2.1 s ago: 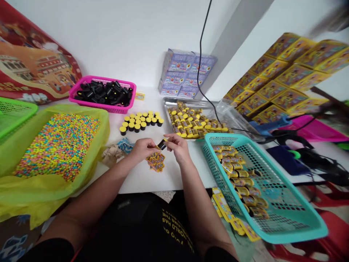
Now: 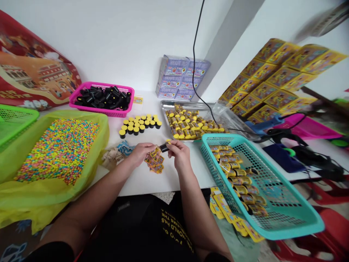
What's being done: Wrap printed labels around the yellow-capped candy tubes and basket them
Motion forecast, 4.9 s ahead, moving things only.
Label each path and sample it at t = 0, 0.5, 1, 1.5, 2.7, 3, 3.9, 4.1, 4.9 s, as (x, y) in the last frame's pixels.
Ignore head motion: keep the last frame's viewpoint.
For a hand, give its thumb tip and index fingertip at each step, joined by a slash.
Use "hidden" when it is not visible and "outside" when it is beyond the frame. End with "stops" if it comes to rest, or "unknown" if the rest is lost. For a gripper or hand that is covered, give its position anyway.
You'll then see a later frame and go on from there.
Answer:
black candy tube with yellow cap: (165, 147) (164, 147) (161, 149) (160, 150) (154, 147) stops
yellow printed label sleeve: (155, 151) (156, 151) (156, 153) (155, 153) (153, 145) stops
left hand: (158, 146)/(159, 150) (159, 146)/(160, 149) (160, 147)/(159, 151) (160, 147)/(157, 150) (153, 141)/(153, 143) (153, 140)/(155, 144) (154, 141)/(156, 144) stops
right hand: (167, 145)/(169, 145) (166, 144)/(168, 145) (162, 146)/(165, 147) (157, 156)/(159, 149) (153, 152)/(155, 144) (157, 151)/(155, 143) (156, 151)/(156, 144) stops

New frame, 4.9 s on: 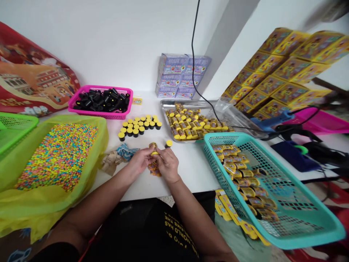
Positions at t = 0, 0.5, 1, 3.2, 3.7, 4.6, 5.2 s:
yellow printed label sleeve: hidden hidden hidden hidden hidden (159, 160) (156, 150)
left hand: (155, 146)/(154, 149) (154, 145)/(154, 148) (156, 146)/(154, 149) (154, 149)/(147, 155) (124, 157)/(126, 155) (156, 156)/(154, 159) (156, 149)/(151, 156)
right hand: (157, 154)/(154, 149) (155, 154)/(154, 148) (157, 154)/(154, 149) (235, 171)/(241, 170) (168, 164)/(170, 167) (160, 163)/(162, 154) (155, 152)/(158, 154)

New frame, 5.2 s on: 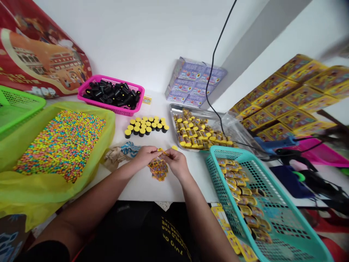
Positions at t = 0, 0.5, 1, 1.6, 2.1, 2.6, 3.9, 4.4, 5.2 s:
black candy tube with yellow cap: (165, 128) (167, 137) (170, 151) (172, 166) (173, 165) (178, 166) (176, 166) (168, 176) (177, 171)
yellow printed label sleeve: (161, 153) (159, 150) (160, 154) (162, 161) (160, 166) (164, 165) (163, 167) (162, 168) (165, 166)
left hand: (162, 152)/(156, 158) (160, 152)/(154, 154) (165, 156)/(159, 158) (168, 162)/(160, 163) (167, 160)/(161, 160) (168, 166)/(163, 163) (169, 165)/(165, 165) (168, 163)/(161, 162) (169, 172)/(161, 166)
right hand: (161, 155)/(162, 157) (165, 130)/(165, 125) (173, 149)/(171, 148) (175, 161)/(173, 165) (175, 161)/(173, 164) (180, 161)/(178, 164) (179, 162)/(178, 164) (168, 171)/(164, 166) (180, 166)/(179, 167)

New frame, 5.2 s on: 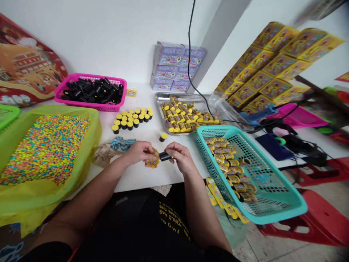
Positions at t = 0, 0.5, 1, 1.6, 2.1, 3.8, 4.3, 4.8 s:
black candy tube with yellow cap: (165, 156) (161, 155) (160, 154) (159, 150) (158, 146) hidden hidden hidden
yellow printed label sleeve: (155, 154) (154, 156) (153, 156) (155, 151) (154, 152) hidden hidden (153, 147)
left hand: (158, 159)/(152, 155) (158, 161)/(156, 154) (158, 160)/(155, 155) (157, 151)/(155, 151) (156, 148)/(153, 150) unknown
right hand: (168, 151)/(167, 152) (161, 149)/(165, 152) (159, 149)/(163, 152) (154, 146)/(156, 150) (158, 148)/(155, 142) unknown

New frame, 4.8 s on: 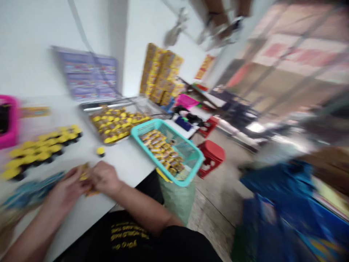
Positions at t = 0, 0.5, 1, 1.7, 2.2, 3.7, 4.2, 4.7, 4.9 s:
black candy tube with yellow cap: hidden (83, 174) (97, 178) hidden hidden hidden hidden hidden hidden
yellow printed label sleeve: (85, 172) (80, 171) (94, 179) hidden hidden hidden hidden hidden hidden
black candy tube with yellow cap: hidden (57, 150) (57, 150) (57, 150) (57, 150) (57, 152) (58, 189) (66, 193) (67, 193)
yellow printed label sleeve: hidden hidden hidden hidden (87, 176) (35, 202) (49, 202) (62, 205) (62, 207)
left hand: (87, 169)/(84, 170) (82, 170)/(84, 165) (90, 175)/(94, 172) (80, 171)/(72, 178) (82, 176)/(80, 179) (37, 199)/(31, 211) (55, 201)/(52, 206) (65, 203)/(67, 200) (65, 203)/(68, 199)
right hand: (85, 177)/(88, 179) (89, 172)/(83, 174) (94, 185)/(94, 175) (158, 157)/(163, 154) (98, 176)/(102, 170) (58, 156)/(54, 152) (57, 188)/(58, 179) (63, 194)/(65, 185) (63, 195)/(67, 184)

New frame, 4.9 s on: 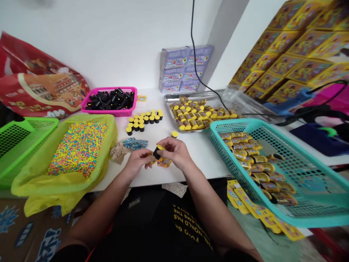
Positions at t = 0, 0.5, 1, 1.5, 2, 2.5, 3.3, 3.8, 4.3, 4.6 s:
black candy tube with yellow cap: (158, 151) (160, 156) (160, 159) (163, 157) (161, 156) (163, 156) stops
yellow printed label sleeve: (153, 159) (155, 160) (156, 164) (159, 162) (158, 161) (161, 152) stops
left hand: (156, 157)/(155, 157) (158, 153)/(156, 156) (162, 155)/(158, 158) (161, 158)/(157, 156) (160, 154)/(159, 156) (158, 148)/(163, 152) (161, 147)/(164, 150) (159, 148)/(164, 150) (163, 150)/(163, 154) (162, 149)/(165, 151)
right hand: (158, 151)/(159, 146) (159, 160)/(160, 154) (164, 164)/(163, 157) (161, 162)/(162, 155) (160, 162)/(158, 149) (163, 162)/(161, 151) (165, 159)/(162, 150) (165, 158)/(164, 150) (166, 160)/(162, 154) (168, 158)/(166, 150)

